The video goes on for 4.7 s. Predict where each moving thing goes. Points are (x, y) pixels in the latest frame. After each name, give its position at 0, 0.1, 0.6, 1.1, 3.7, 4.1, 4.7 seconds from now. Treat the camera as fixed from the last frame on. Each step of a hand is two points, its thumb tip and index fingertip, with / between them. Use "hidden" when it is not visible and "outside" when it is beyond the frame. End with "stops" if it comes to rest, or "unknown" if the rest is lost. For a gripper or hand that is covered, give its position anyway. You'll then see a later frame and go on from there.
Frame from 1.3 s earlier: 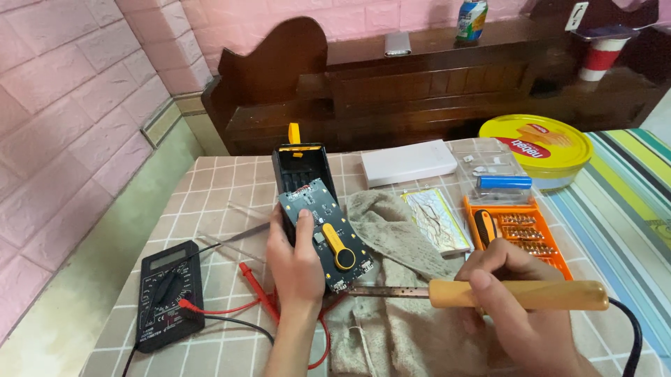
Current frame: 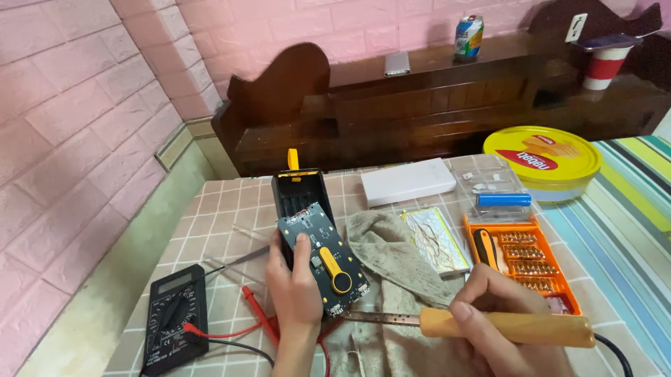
soldering iron with wooden handle: (467, 324) (466, 323) (510, 298) (441, 278) (431, 290) stops
black power bank case with yellow strap: (302, 201) (302, 200) (302, 201) (299, 201) (390, 225) (408, 229) (380, 248)
power bank circuit board: (324, 260) (324, 259) (326, 257) (323, 261) (414, 175) (377, 185) (340, 209)
right hand: (449, 304)/(464, 327) (449, 304)/(465, 326) (517, 282)/(510, 299) (468, 338)/(421, 271) (398, 157)/(383, 196) (398, 154)/(380, 172) (379, 182)/(386, 158)

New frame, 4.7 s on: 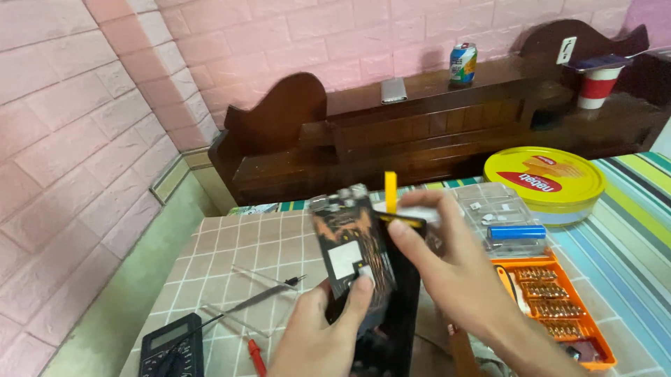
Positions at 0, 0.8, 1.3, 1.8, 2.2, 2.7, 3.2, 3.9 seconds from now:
black power bank case with yellow strap: (398, 298) (364, 267) (368, 270) (361, 284) (374, 302) (364, 302) (365, 299) (373, 280)
power bank circuit board: (351, 253) (395, 281) (394, 285) (395, 291) (383, 305) (380, 324) (378, 321) (385, 311)
left hand: (368, 276)/(362, 281) (333, 237)/(350, 303) (354, 254)/(386, 274) (359, 271)/(370, 261) (356, 272)/(368, 260) (351, 263)/(353, 258) (360, 277)/(352, 249) (369, 275)/(372, 242)
right hand: (395, 227)/(399, 198) (408, 218)/(402, 217) (411, 225)/(393, 196) (396, 232)/(382, 203) (388, 252)/(369, 220) (375, 275)/(361, 242) (380, 259)/(357, 239) (403, 258)/(374, 239)

